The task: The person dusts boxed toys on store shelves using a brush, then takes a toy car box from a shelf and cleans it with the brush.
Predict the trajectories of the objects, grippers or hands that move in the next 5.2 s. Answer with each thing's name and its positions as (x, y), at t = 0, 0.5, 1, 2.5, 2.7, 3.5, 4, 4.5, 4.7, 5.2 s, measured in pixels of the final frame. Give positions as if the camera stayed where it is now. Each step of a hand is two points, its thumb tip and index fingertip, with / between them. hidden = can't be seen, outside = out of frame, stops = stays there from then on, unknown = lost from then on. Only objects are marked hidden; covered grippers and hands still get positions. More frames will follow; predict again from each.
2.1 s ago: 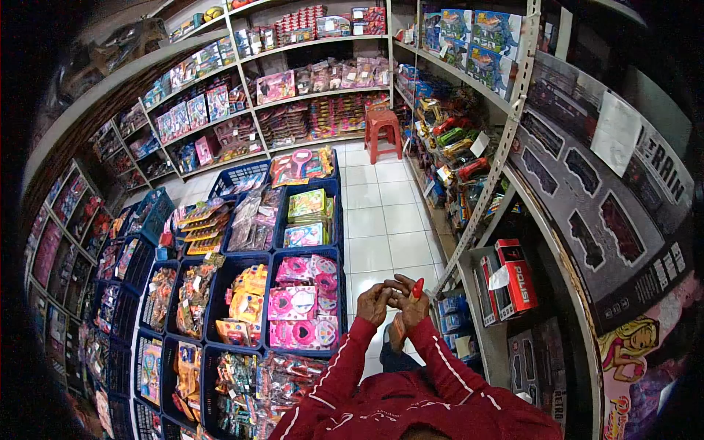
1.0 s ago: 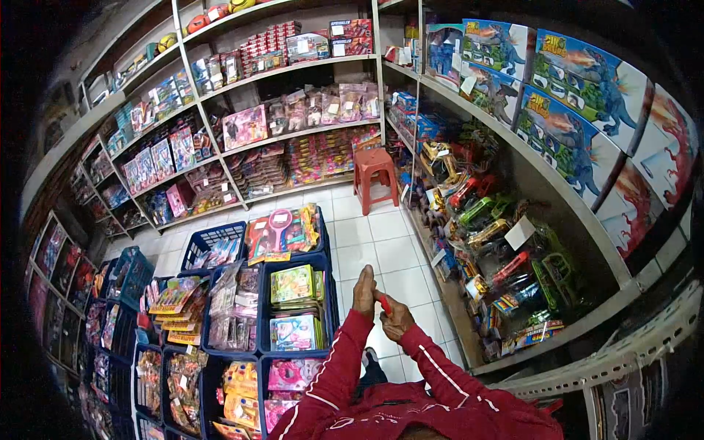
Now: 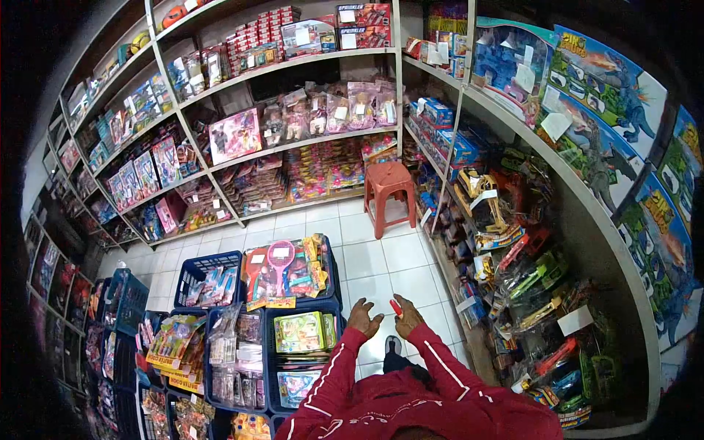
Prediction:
paintbrush with red-tipped handle: (396, 308) (396, 243) (405, 214) (447, 118) (449, 119) (443, 120) (447, 118) (447, 119) stops
blue toy car box with paper tag: (436, 113) (436, 113) (436, 113) (438, 120) (442, 121) (445, 125) stops
left hand: (382, 318)/(371, 305) (391, 252)/(382, 244) (401, 216)/(395, 209) (418, 104)/(414, 97) (423, 102)/(420, 92) (431, 102)/(429, 98) stops
right hand: (397, 318)/(397, 295) (396, 250)/(394, 236) (403, 219)/(404, 208) (443, 113)/(445, 116) (444, 114)/(448, 117) (436, 116)/(446, 118) (440, 114)/(447, 117) (441, 114)/(449, 117) (442, 116)/(450, 120) (445, 116)/(450, 123)

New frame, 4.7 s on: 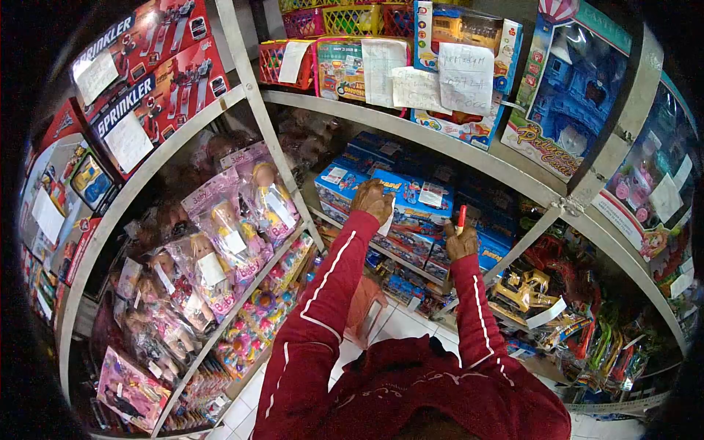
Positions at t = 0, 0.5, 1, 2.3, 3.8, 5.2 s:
paintbrush with red-tipped handle: (460, 227) (467, 232) (467, 243) (464, 188) (454, 198) (437, 226)
blue toy car box with paper tag: (411, 197) (412, 201) (412, 198) (407, 200) (409, 199) (396, 200)
left hand: (391, 197)/(380, 186) (393, 199)/(380, 185) (391, 201)/(379, 184) (372, 215)/(369, 190) (371, 196)/(381, 189) (372, 205)/(383, 189)
right hand: (445, 221)/(454, 216) (456, 221)/(458, 222) (488, 216)/(473, 225) (471, 182)/(470, 179) (451, 193)/(456, 192) (442, 223)/(450, 217)

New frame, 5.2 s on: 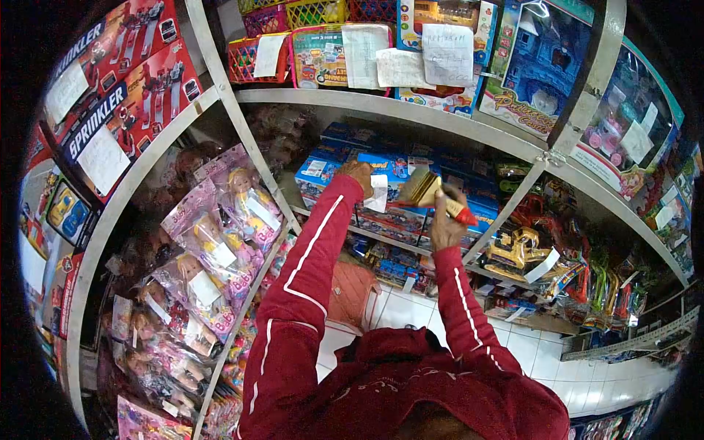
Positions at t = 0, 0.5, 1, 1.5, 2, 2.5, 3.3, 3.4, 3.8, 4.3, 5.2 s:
paintbrush with red-tipped handle: (435, 196) (476, 180) (431, 165) (346, 152) (317, 187) (404, 151) (396, 225) (394, 232) (422, 231) (414, 226) (403, 222)
blue toy car box with paper tag: (391, 177) (397, 176) (392, 175) (383, 183) (376, 196) (381, 180) (404, 176) (405, 174) (402, 176) (406, 178) (398, 172)
left hand: (363, 188)/(370, 171) (364, 186)/(367, 170) (418, 208)/(419, 187) (428, 202)/(428, 190) (441, 216)/(435, 200) (424, 204)/(419, 183) (405, 175)/(402, 169) (406, 174)/(401, 169) (407, 183)/(407, 175) (405, 182)/(409, 178) (370, 175)/(379, 160)
right hand: (439, 192)/(444, 186) (469, 173)/(472, 176) (431, 170)/(432, 158) (343, 161)/(350, 155) (329, 186)/(334, 182) (404, 143)/(409, 138) (394, 242)/(385, 235) (396, 249)/(387, 241) (422, 253)/(417, 243) (412, 245)/(406, 237) (399, 243)/(393, 231)

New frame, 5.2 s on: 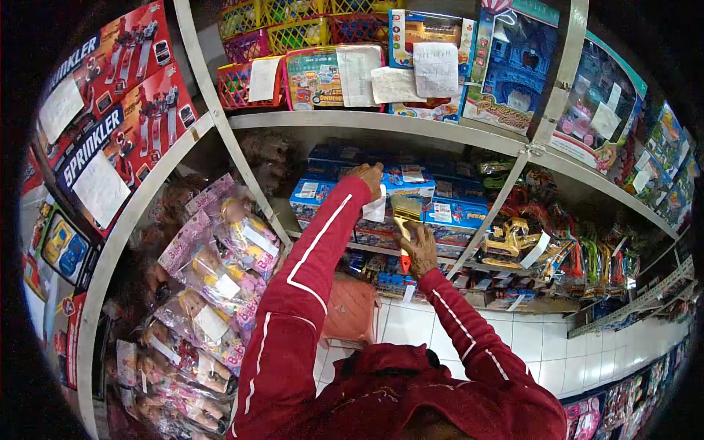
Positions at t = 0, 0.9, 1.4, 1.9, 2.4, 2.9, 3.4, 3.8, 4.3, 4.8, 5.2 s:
paintbrush with red-tipped handle: (406, 229) (357, 230) (377, 251) (427, 223) (407, 229) (464, 187) (465, 196) (452, 197) (391, 162) (381, 156) (412, 165)
left hand: (370, 189)/(375, 173) (369, 180)/(374, 182) (364, 181)/(375, 182) (365, 190)/(378, 177) (367, 192)/(379, 179) (372, 197)/(375, 183) (377, 201)/(378, 181) (364, 179)/(346, 177) (382, 214)/(376, 188) (397, 243)/(392, 214) (406, 248)/(400, 213)
right hand: (405, 248)/(399, 238) (358, 241)/(354, 231) (376, 249)/(379, 247) (423, 222)/(430, 216) (408, 227)/(411, 223) (461, 182)/(464, 184) (464, 194)/(467, 193) (447, 191)/(454, 195) (389, 166)/(392, 155) (374, 161)/(386, 155) (409, 168)/(418, 163)

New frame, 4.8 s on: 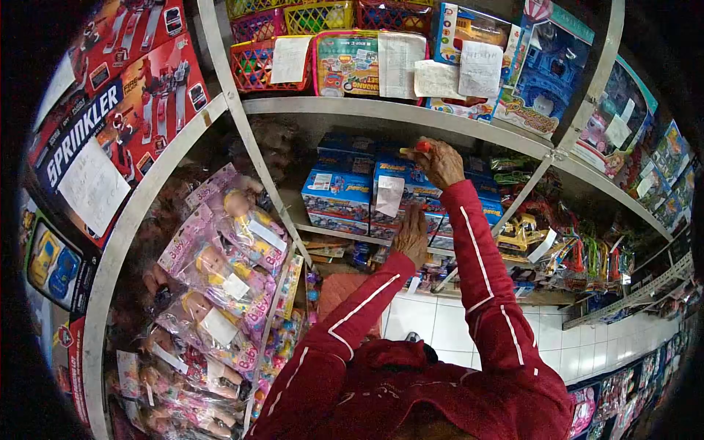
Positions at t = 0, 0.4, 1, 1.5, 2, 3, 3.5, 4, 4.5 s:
paintbrush with red-tipped handle: (415, 151) (441, 161) (462, 186) (432, 239) (423, 225) (386, 234) (403, 235) (435, 225) (445, 235)
left hand: (422, 239)/(418, 209) (428, 244)/(423, 209) (424, 236)/(427, 212) (403, 190)/(402, 159) (397, 188)/(400, 154) (380, 178)/(398, 170) (383, 180)/(399, 171) stops
right hand: (408, 155)/(418, 150) (438, 164)/(446, 159) (467, 199)/(469, 191) (430, 253)/(424, 242) (421, 243)/(416, 232) (384, 254)/(382, 246) (399, 254)/(395, 244) (430, 243)/(427, 233) (442, 253)/(437, 236)

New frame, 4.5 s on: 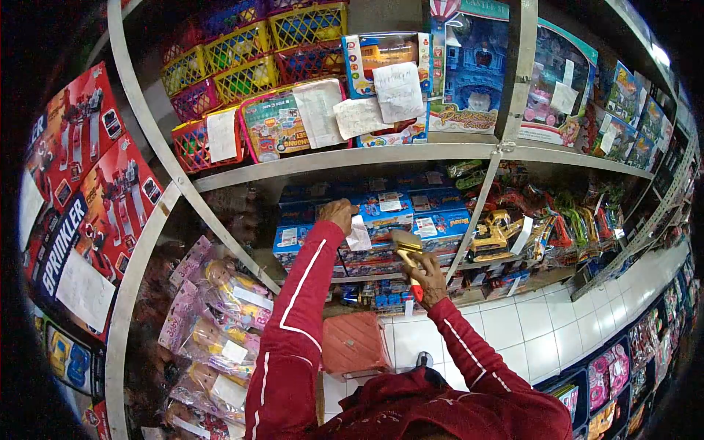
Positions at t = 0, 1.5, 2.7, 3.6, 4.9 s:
paintbrush with red-tipped handle: (411, 262) (324, 208) (340, 208) (406, 199) (392, 259)
blue toy car box with paper tag: (377, 214) (364, 222) (373, 218) stops
left hand: (344, 221)/(357, 210) (334, 217)/(326, 211) (339, 206)/(343, 201) (395, 204)/(396, 197) (387, 263)/(391, 250)
right hand: (414, 278)/(403, 265) (339, 210)/(347, 196) (407, 223)/(404, 213) (420, 234)/(430, 202) (425, 232)/(420, 210)

